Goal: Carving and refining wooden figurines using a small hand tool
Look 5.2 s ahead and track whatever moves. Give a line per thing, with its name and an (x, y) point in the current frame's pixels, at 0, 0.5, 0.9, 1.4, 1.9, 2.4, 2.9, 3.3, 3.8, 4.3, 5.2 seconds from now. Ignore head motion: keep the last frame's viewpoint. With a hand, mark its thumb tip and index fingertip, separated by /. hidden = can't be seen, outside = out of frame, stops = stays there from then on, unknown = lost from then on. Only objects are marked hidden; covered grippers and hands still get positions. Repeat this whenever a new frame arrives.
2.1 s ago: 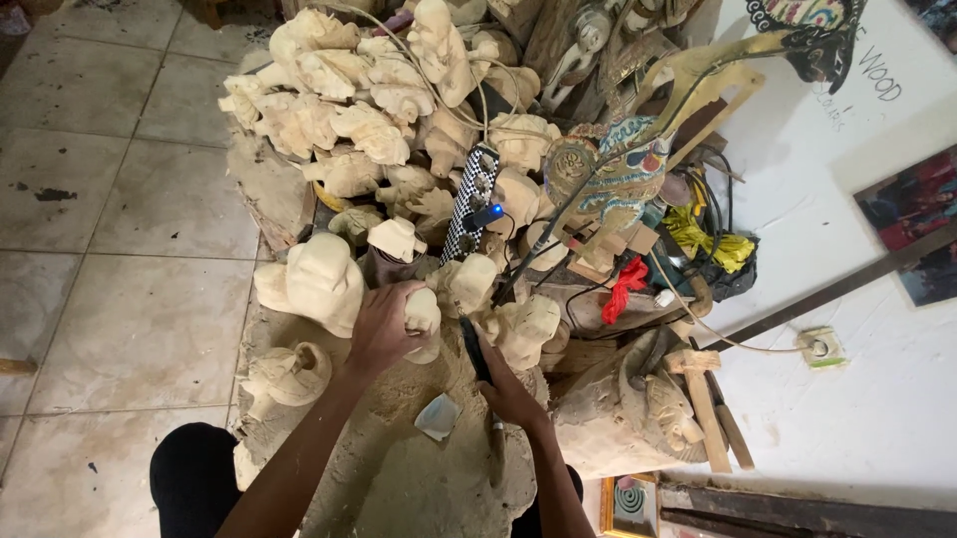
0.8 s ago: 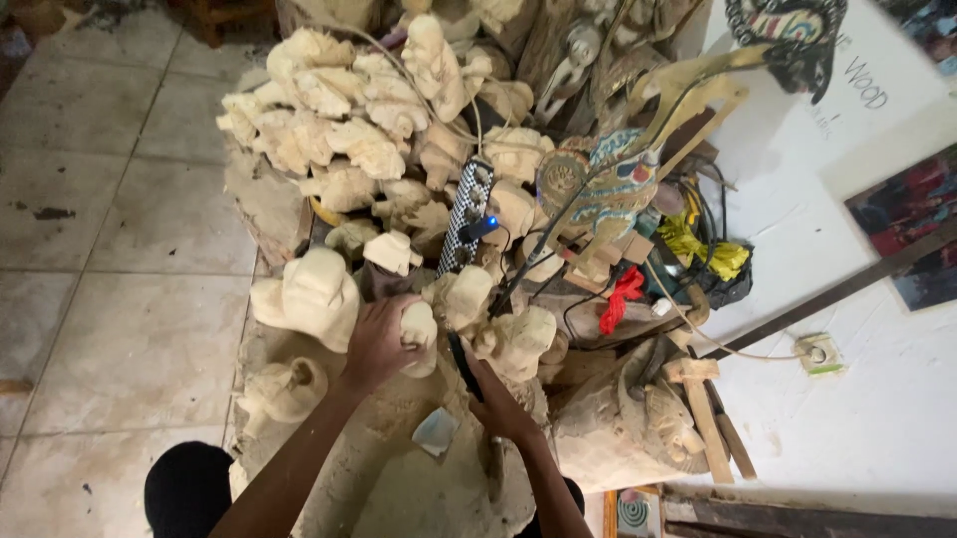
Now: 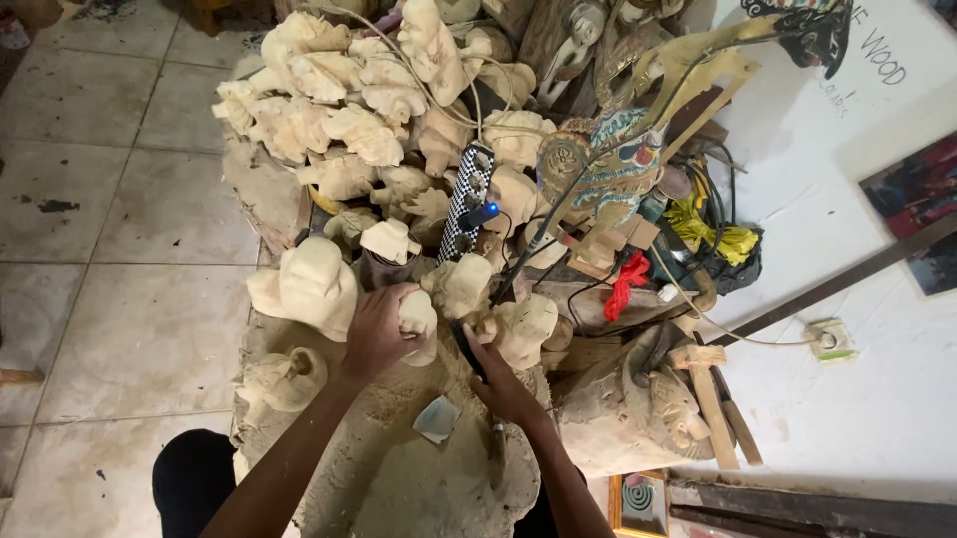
small pale wooden figurine: (417, 326) (418, 324) (427, 331) (416, 335) (416, 336) (416, 336) (414, 341) (428, 347) (421, 358) (423, 355) (430, 352)
black rotary carving tool: (467, 351) (476, 357) (487, 358) (499, 371) stops
gray-white sandpaper piece: (435, 420) (435, 420) (435, 420) (435, 420) (441, 415) (433, 399) (390, 318) (397, 317) (399, 320) hidden hidden
left hand: (419, 335)/(414, 287) (422, 333)/(416, 285) (438, 335)/(425, 297) (437, 380)/(430, 355) (452, 449)/(449, 390) (431, 405)/(432, 389) (389, 323)/(387, 308) (400, 326)/(400, 318) (392, 316)/(398, 304) (415, 328)/(407, 319) (423, 368)/(442, 346)
right hand: (476, 379)/(462, 317) (488, 383)/(463, 351) (468, 382)/(469, 339) (424, 371)/(454, 320) (438, 366)/(461, 321) (453, 360)/(460, 321) (409, 345)/(425, 307) (425, 367)/(447, 350) (436, 370)/(457, 349) (432, 373)/(459, 352) (437, 383)/(451, 338)

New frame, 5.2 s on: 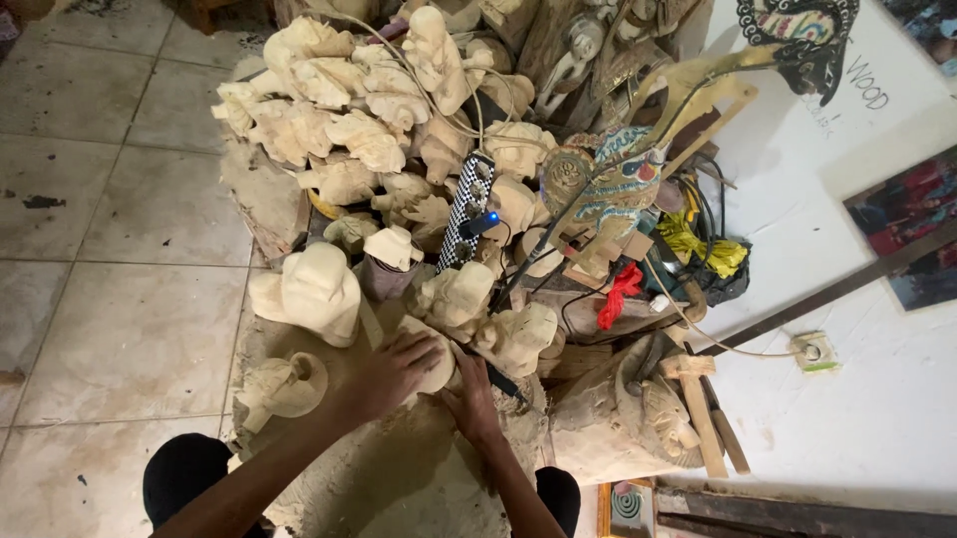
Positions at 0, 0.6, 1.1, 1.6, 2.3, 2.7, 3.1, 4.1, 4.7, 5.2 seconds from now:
left hand: (424, 375)/(444, 353) (427, 383)/(441, 341) (414, 375)/(424, 326) (418, 354)/(434, 326) (417, 366)/(437, 334) (421, 352)/(434, 336) (430, 367)/(443, 352) (430, 359)/(442, 346) (417, 346)/(430, 330) (416, 342)/(429, 330)

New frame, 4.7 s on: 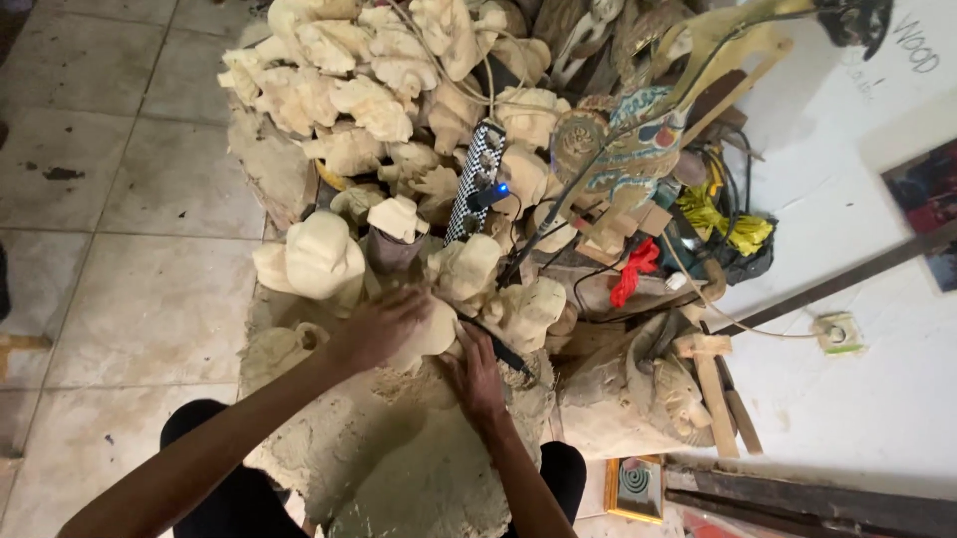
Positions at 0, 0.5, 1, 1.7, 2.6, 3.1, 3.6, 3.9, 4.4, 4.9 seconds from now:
left hand: (421, 318)/(434, 303) (419, 315)/(433, 303) (431, 335)/(440, 328) (421, 318)/(428, 314) (419, 322)/(424, 313) (414, 307)/(419, 303) (423, 306)/(427, 301) (418, 310)/(417, 306) stops

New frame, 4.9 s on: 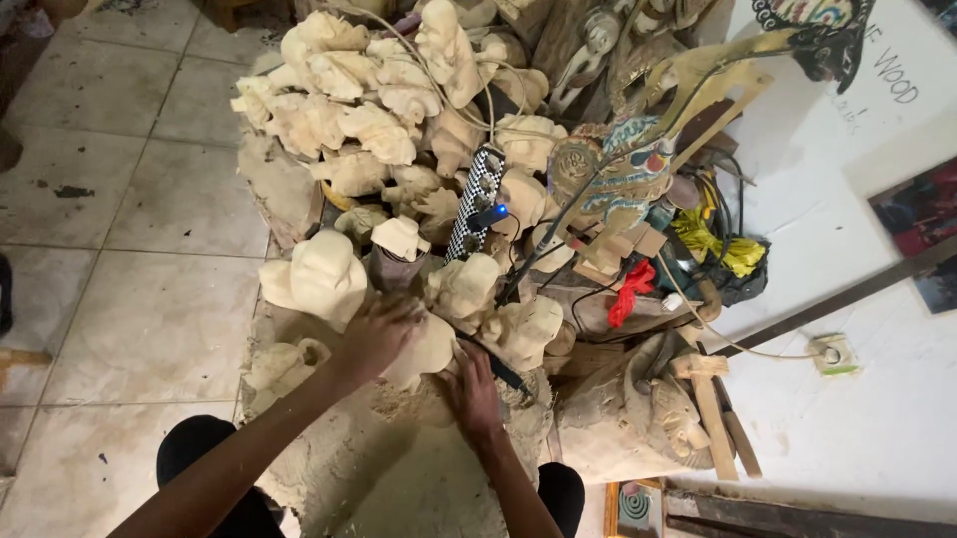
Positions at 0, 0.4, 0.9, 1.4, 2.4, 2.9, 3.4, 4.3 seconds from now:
left hand: (416, 328)/(418, 323) (426, 356)/(442, 338) (420, 333)/(430, 338) (421, 322)/(422, 315) (425, 351)/(443, 340) (412, 339)/(427, 335) (398, 341)/(420, 339) (429, 362)/(436, 356)

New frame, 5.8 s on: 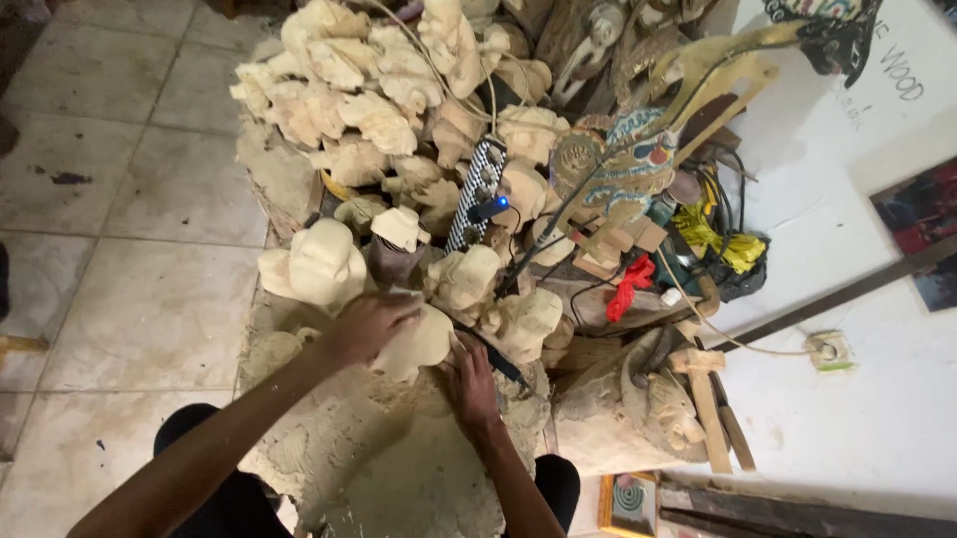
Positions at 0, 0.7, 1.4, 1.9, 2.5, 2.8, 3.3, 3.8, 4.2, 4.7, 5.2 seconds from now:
gray-white sandpaper piece: (410, 299) hidden hidden (423, 309) (423, 318) (428, 320) (429, 327) (408, 307) (425, 333) (426, 319) (412, 300)
left hand: (411, 318)/(426, 302) (426, 333)/(435, 322) (416, 319)/(423, 307) (421, 317)/(422, 314) (423, 331)/(433, 320) (423, 329)/(423, 328) (425, 337)/(436, 341) (411, 321)/(405, 319) (423, 341)/(429, 337) (420, 329)/(434, 324) (410, 315)/(414, 307)

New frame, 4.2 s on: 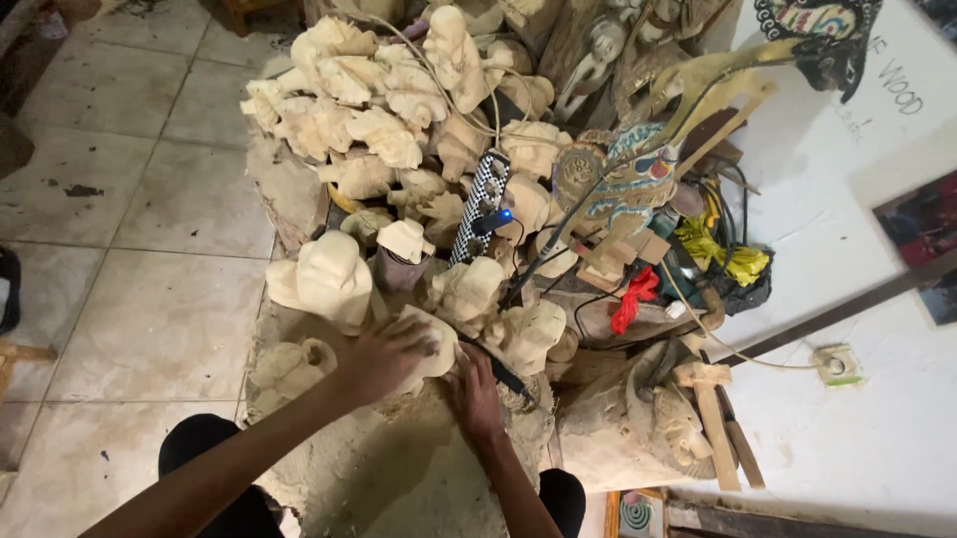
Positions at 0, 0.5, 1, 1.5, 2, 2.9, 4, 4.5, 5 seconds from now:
gray-white sandpaper piece: (429, 344) (431, 329) (417, 311) (435, 340) (418, 315) hidden (421, 315) (423, 324) (424, 333)
left hand: (427, 351)/(434, 347) (425, 339)/(438, 335) (414, 325)/(419, 318) (429, 355)/(446, 347) (418, 330)/(425, 324) (432, 337)/(439, 333) (404, 328)/(426, 314) (407, 319)/(427, 329) (414, 351)/(432, 329)

